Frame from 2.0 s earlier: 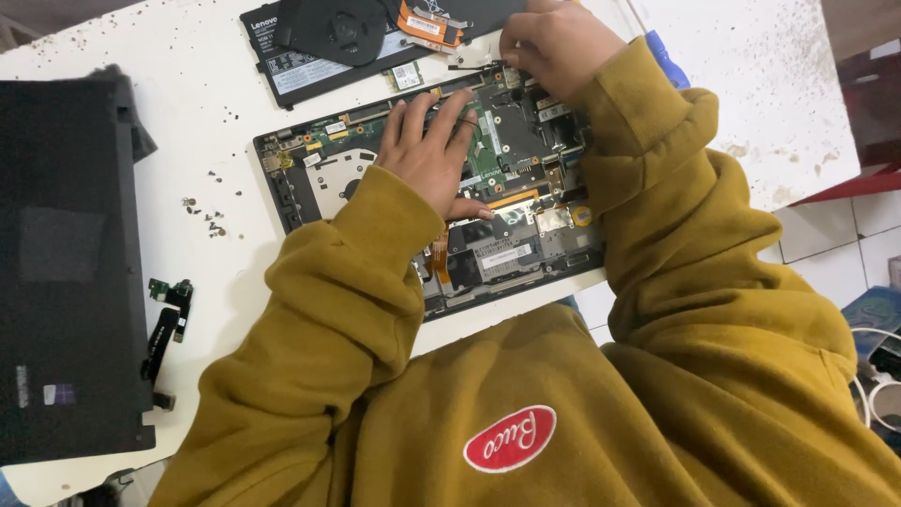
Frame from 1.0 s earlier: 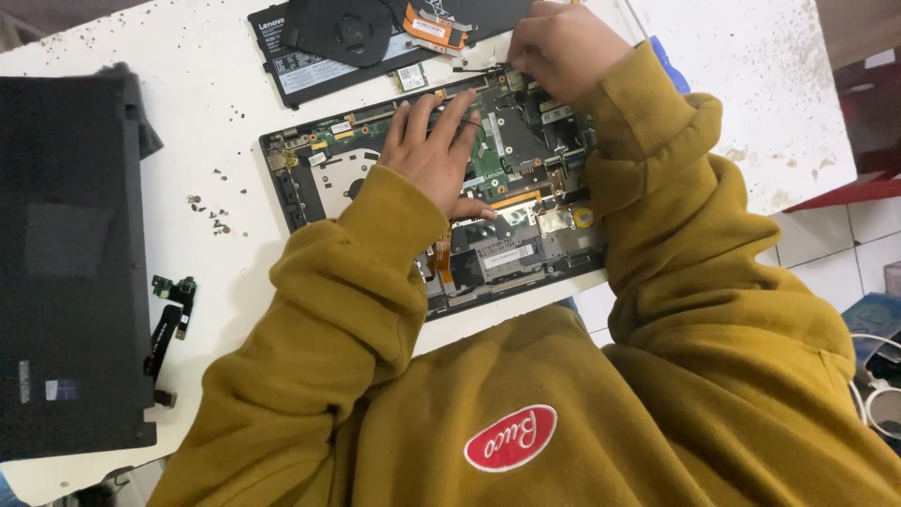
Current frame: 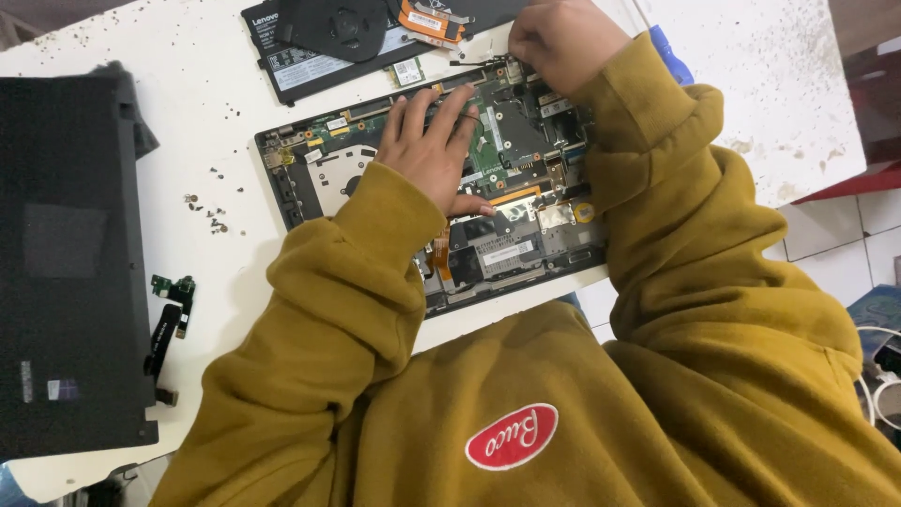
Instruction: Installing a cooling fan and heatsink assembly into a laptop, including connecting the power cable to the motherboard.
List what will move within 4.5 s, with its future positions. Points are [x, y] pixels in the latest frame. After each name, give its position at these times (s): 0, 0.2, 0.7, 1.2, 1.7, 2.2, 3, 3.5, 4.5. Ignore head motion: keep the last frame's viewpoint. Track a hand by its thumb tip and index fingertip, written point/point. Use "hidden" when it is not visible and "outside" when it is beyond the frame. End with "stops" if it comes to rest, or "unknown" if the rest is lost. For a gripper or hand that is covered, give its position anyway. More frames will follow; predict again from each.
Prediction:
small metal bracket: hidden hidden hidden hidden hidden hidden hidden [516, 68] [496, 54]
left hand: [496, 217]/[470, 110] [495, 216]/[471, 110] [495, 216]/[471, 111] [495, 216]/[471, 110] [495, 218]/[470, 110] [491, 196]/[460, 137] [493, 196]/[466, 130] [493, 199]/[471, 119] [481, 182]/[457, 106]
right hand: [520, 42]/[526, 54] [522, 43]/[523, 52] [518, 50]/[520, 54] [513, 45]/[518, 52] [516, 51]/[519, 55] [515, 57]/[518, 58] [516, 47]/[520, 54] [523, 57]/[523, 61] [522, 65]/[502, 62]

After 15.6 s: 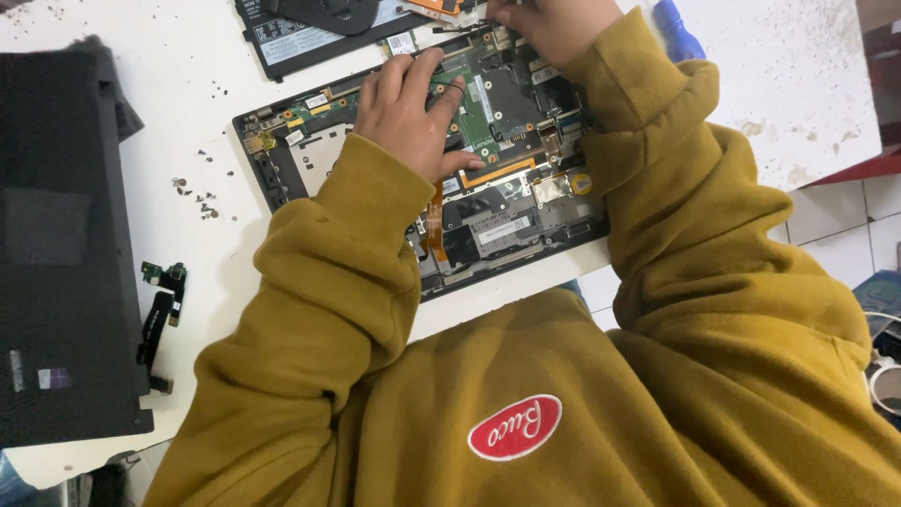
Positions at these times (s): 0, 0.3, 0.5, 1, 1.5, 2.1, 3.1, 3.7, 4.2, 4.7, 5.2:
cooling fan and copper heatsink assembly: [348, 8] [348, 8] [348, 8] [348, 8] [348, 8] [348, 8] [348, 8] [348, 8] [348, 8] outside outside
small metal bracket: hidden hidden hidden [494, 19] [489, 19] [509, 3] stops
left hand: [481, 164]/[457, 85] [480, 163]/[456, 88] [479, 163]/[457, 86] [478, 163]/[457, 82] [479, 163]/[456, 82] [478, 164]/[456, 84] [480, 166]/[456, 83] [462, 133]/[444, 73] [272, 119]/[274, 81] [246, 115]/[245, 85] [229, 114]/[216, 75]

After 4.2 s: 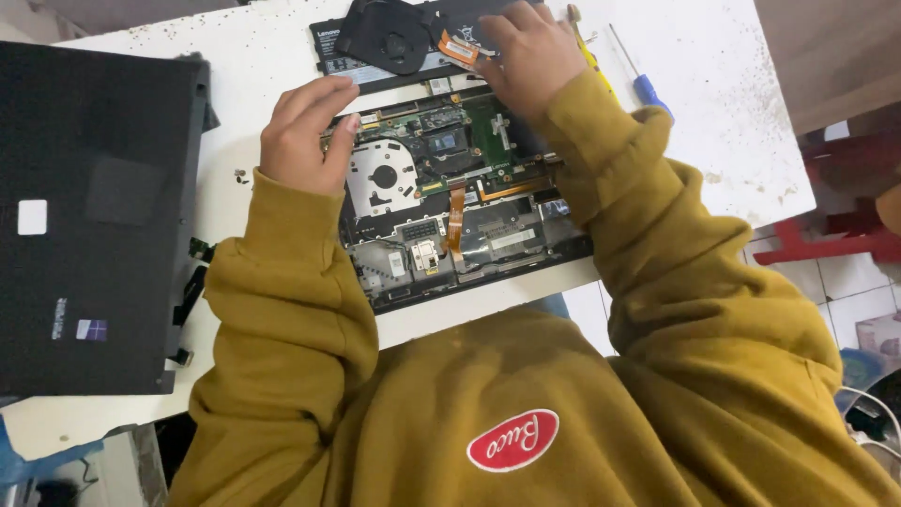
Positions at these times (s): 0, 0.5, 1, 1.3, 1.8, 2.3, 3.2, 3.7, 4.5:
cooling fan and copper heatsink assembly: [401, 37] [399, 37] [385, 10] [384, 94] [351, 109] [426, 153] [423, 172] [385, 152] [344, 159]
left hand: [348, 114]/[355, 87] [327, 110]/[328, 90] [316, 106]/[312, 78] [311, 121]/[311, 61] [299, 131]/[301, 106] [420, 208]/[436, 202] [324, 174]/[330, 171] [293, 176]/[295, 169] [248, 189]/[247, 183]
right hand: [478, 61]/[484, 28] [443, 53]/[452, 30] [443, 32]/[445, 16] [451, 101]/[447, 142] [474, 136]/[448, 115] [476, 178]/[449, 126] [442, 134]/[413, 126] [451, 142]/[442, 85] [505, 72]/[474, 55]

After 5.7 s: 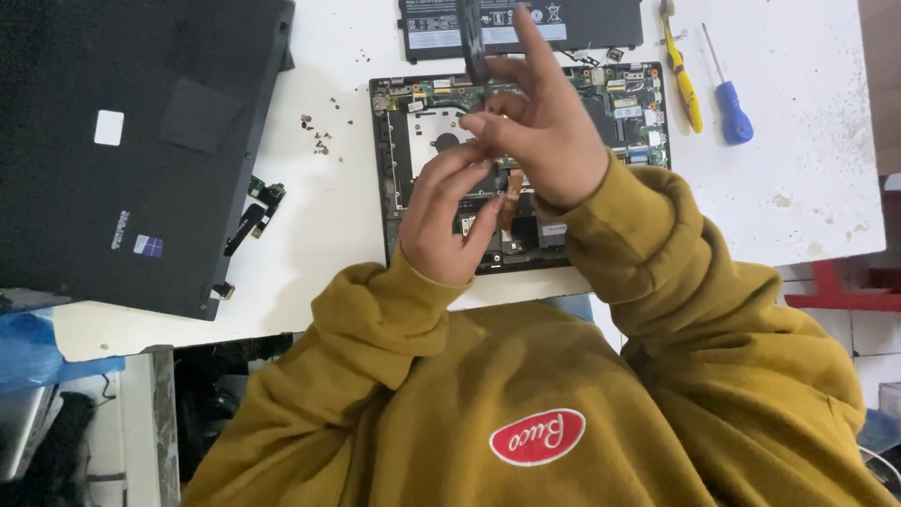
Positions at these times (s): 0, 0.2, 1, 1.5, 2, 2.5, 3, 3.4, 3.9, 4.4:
cooling fan and copper heatsink assembly: [474, 56] [477, 55] [471, 136] [461, 141] [456, 151] [455, 145] stops
left hand: [493, 193]/[485, 162] [419, 171]/[423, 149] [382, 155]/[389, 142] [378, 154]/[384, 143] [385, 154]/[387, 143] [394, 156]/[394, 145] [362, 159]/[369, 143] [367, 168]/[378, 150] [394, 181]/[391, 159] [407, 180]/[407, 154]
right hand: [469, 121]/[523, 10] [514, 126]/outside [519, 152]/[487, 99] [507, 155]/[467, 111] [502, 162]/[468, 124] [502, 157]/[470, 118] [500, 152]/[470, 123] [499, 147]/[464, 133] [486, 155]/[461, 133] [491, 122]/[468, 109]

